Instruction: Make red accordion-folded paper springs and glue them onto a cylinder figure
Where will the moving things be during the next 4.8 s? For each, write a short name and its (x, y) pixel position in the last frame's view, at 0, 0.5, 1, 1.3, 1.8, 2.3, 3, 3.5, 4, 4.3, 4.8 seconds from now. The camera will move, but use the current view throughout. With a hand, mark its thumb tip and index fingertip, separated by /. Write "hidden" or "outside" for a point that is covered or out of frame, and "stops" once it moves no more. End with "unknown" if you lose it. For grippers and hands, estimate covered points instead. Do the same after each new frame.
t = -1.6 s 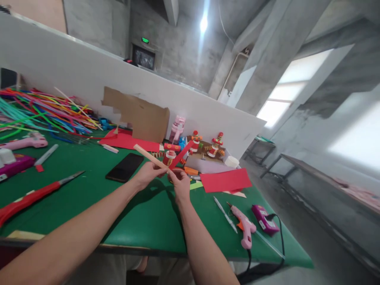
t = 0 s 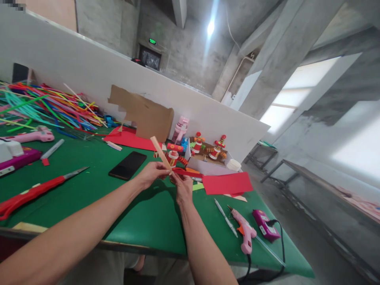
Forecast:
joined red and tan paper strips: (170, 169) (173, 169) (181, 170) (172, 173) (172, 172) (172, 173) (171, 173) (171, 174) (183, 169) (177, 169) (170, 169)
left hand: (174, 173)/(170, 172) (174, 172)/(172, 171) (169, 162)/(166, 162) (174, 173)/(171, 172) (174, 171)/(169, 173) (173, 172)/(170, 173) (175, 172)/(171, 172) (174, 173)/(171, 173) (167, 161)/(166, 163) (170, 166)/(171, 166) (169, 169)/(169, 171)
right hand: (171, 171)/(173, 173) (171, 170)/(172, 171) (181, 168)/(183, 172) (172, 172)/(173, 173) (172, 171)/(172, 169) (172, 171)/(173, 170) (172, 171)/(174, 171) (172, 172)/(174, 174) (183, 168)/(187, 170) (175, 170)/(178, 171) (169, 171)/(174, 173)

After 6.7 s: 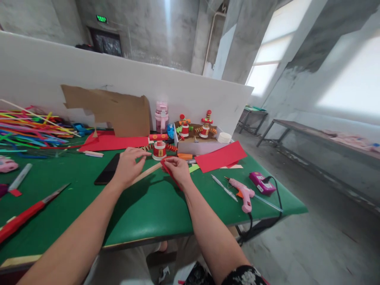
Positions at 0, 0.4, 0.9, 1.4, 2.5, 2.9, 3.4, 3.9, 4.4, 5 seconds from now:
joined red and tan paper strips: (162, 165) (153, 185) (180, 227) (189, 231) (172, 223) (172, 215) (185, 229) (183, 235) stops
left hand: (149, 156)/(154, 157) (161, 188)/(159, 179) (186, 226)/(171, 217) (193, 233)/(182, 228) (174, 225)/(167, 221) (170, 218)/(164, 218) (193, 237)/(180, 232) (193, 244)/(180, 238) (195, 248)/(182, 240) (191, 241)/(187, 234)
right hand: (162, 161)/(163, 161) (158, 178)/(156, 181) (228, 217)/(219, 209) (185, 235)/(180, 226) (210, 218)/(205, 216) (197, 218)/(198, 218) (188, 228)/(189, 226) (187, 235)/(188, 225) (186, 234)/(185, 231) (187, 233)/(186, 230)

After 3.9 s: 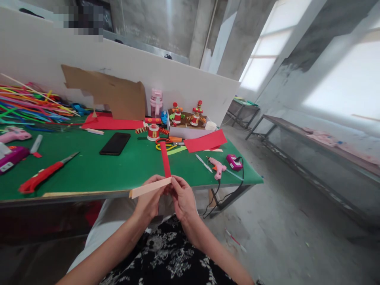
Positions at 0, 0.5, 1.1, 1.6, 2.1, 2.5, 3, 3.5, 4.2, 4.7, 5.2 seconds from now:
right hand: (171, 178)/(172, 176) (170, 179)/(170, 180) (171, 179)/(171, 180) (169, 181)/(170, 183) (169, 180)/(170, 181) (171, 179)/(172, 181) (169, 181)/(172, 183) (168, 180)/(170, 183) (170, 183)/(170, 185) (169, 181)/(168, 184) (175, 179)/(171, 181)

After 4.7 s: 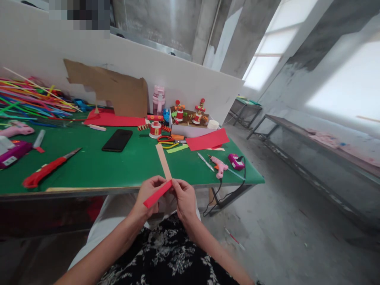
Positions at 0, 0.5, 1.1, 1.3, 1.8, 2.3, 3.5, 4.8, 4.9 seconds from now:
left hand: (175, 183)/(168, 185) (178, 185)/(174, 180) (173, 179)/(168, 180) (171, 177)/(166, 182) (171, 175)/(165, 181) (173, 177)/(170, 180) (173, 178)/(170, 180) (173, 180)/(168, 183) (171, 181)/(166, 183)

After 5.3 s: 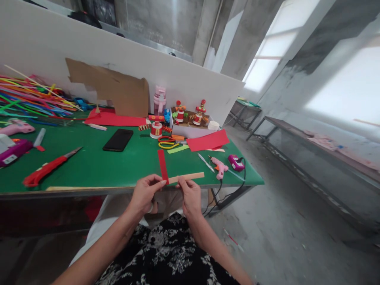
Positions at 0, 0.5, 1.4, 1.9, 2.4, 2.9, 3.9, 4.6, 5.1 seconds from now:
joined red and tan paper strips: (167, 180) (163, 179) (164, 180) (165, 179) (169, 180) (168, 181) (171, 177) (169, 178) (154, 157)
left hand: (169, 180)/(163, 183) (163, 180)/(159, 182) (165, 180)/(161, 182) (166, 179)/(161, 180) (173, 180)/(167, 182) (174, 182)/(167, 183) (174, 178)/(171, 179) (171, 180)/(167, 181) (155, 158)/(152, 163)
right hand: (179, 176)/(178, 182) (203, 170)/(200, 173) (192, 174)/(190, 180) (185, 176)/(185, 180) (170, 183)/(171, 181) (170, 180)/(170, 180) (174, 177)/(173, 178) (168, 179)/(168, 180) (153, 159)/(153, 161)

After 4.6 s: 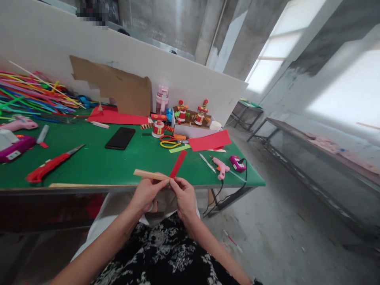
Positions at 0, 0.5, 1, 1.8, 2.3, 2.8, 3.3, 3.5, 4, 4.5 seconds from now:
joined red and tan paper strips: (171, 177) (157, 156) (149, 124) (151, 132) (155, 130) (151, 131) (151, 131) (153, 134) (154, 133) (163, 126)
left hand: (173, 179)/(169, 181) (158, 157)/(154, 162) (148, 122)/(146, 127) (146, 121)/(149, 128) (145, 121)/(146, 123) (151, 130)/(150, 132) (152, 129)/(150, 133) (151, 130)/(152, 133) (151, 131)/(156, 134) (142, 120)/(144, 116)
right hand: (170, 179)/(170, 180) (155, 158)/(155, 160) (148, 125)/(151, 127) (149, 131)/(152, 132) (155, 131)/(156, 131) (150, 132)/(150, 132) (151, 131)/(152, 133) (152, 131)/(153, 133) (155, 128)/(155, 132) (162, 126)/(165, 127)

